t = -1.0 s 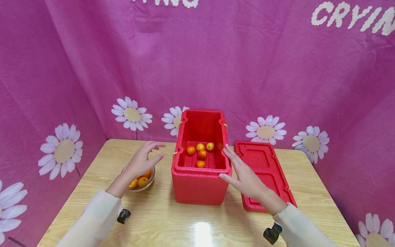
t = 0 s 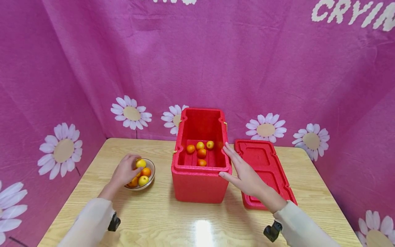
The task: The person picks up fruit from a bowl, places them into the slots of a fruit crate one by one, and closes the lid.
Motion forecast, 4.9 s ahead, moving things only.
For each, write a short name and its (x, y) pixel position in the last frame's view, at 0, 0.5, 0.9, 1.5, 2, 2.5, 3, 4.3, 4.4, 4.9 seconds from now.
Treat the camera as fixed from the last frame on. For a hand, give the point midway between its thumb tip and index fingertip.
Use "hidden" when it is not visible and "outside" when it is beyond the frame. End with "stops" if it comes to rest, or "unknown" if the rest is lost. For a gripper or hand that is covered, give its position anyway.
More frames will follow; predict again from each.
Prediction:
small yellow fruit: (141, 163) (141, 164) (141, 164) (142, 165) (142, 165) (140, 166) (140, 165) (153, 155) (154, 154) (160, 147)
left hand: (146, 161) (148, 160) (149, 160) (150, 162) (149, 162) (147, 162) (147, 162) (160, 152) (161, 152) (168, 145)

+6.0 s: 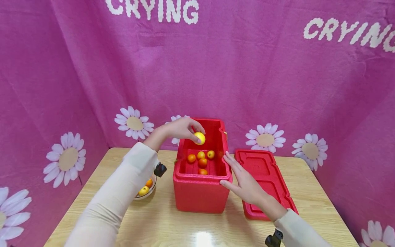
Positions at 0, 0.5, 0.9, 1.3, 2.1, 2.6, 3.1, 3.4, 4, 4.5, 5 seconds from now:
small yellow fruit: (199, 138) (210, 140) (209, 144) (211, 146) (203, 162) stops
left hand: (205, 138) (215, 139) (215, 142) (216, 143) (219, 135) (201, 144) (167, 162) (154, 173) (148, 185) (151, 186) (152, 186)

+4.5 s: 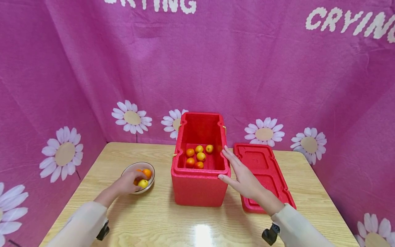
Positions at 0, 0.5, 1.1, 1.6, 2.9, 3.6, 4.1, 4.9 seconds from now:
small yellow fruit: (143, 184) (142, 184) (143, 179) (149, 175) (156, 164) (161, 153) (168, 144) (187, 137)
left hand: (150, 181) (151, 181) (151, 176) (156, 172) (163, 161) (167, 150) (173, 141) (191, 134)

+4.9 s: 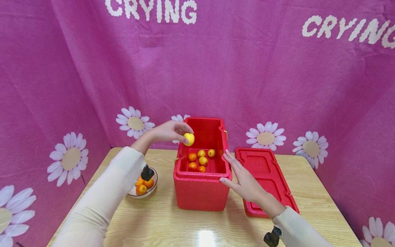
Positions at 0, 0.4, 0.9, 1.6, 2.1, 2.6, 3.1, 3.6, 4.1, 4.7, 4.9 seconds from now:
small yellow fruit: (188, 139) (198, 137) (198, 136) (208, 141) (213, 170) stops
left hand: (193, 138) (203, 136) (207, 136) (216, 141) (218, 137) (213, 135) (179, 149) (156, 167) (150, 182) (149, 186) (149, 187)

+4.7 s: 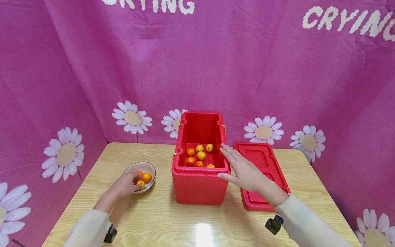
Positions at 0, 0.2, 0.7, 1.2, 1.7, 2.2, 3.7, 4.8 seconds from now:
small orange-red fruit: (140, 185) (140, 184) (139, 184) (141, 183) (141, 183) (140, 180) (145, 164) (149, 155)
left hand: (147, 182) (147, 182) (146, 183) (148, 182) (148, 181) (148, 179) (155, 162) (156, 154)

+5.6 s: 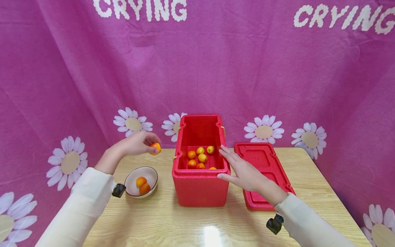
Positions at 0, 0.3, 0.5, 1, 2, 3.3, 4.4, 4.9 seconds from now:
small orange-red fruit: (155, 148) (161, 145) (167, 143) (181, 136) (200, 123) (211, 164) stops
left hand: (163, 149) (169, 146) (175, 143) (188, 135) (208, 122) (213, 139) (181, 148) (158, 168)

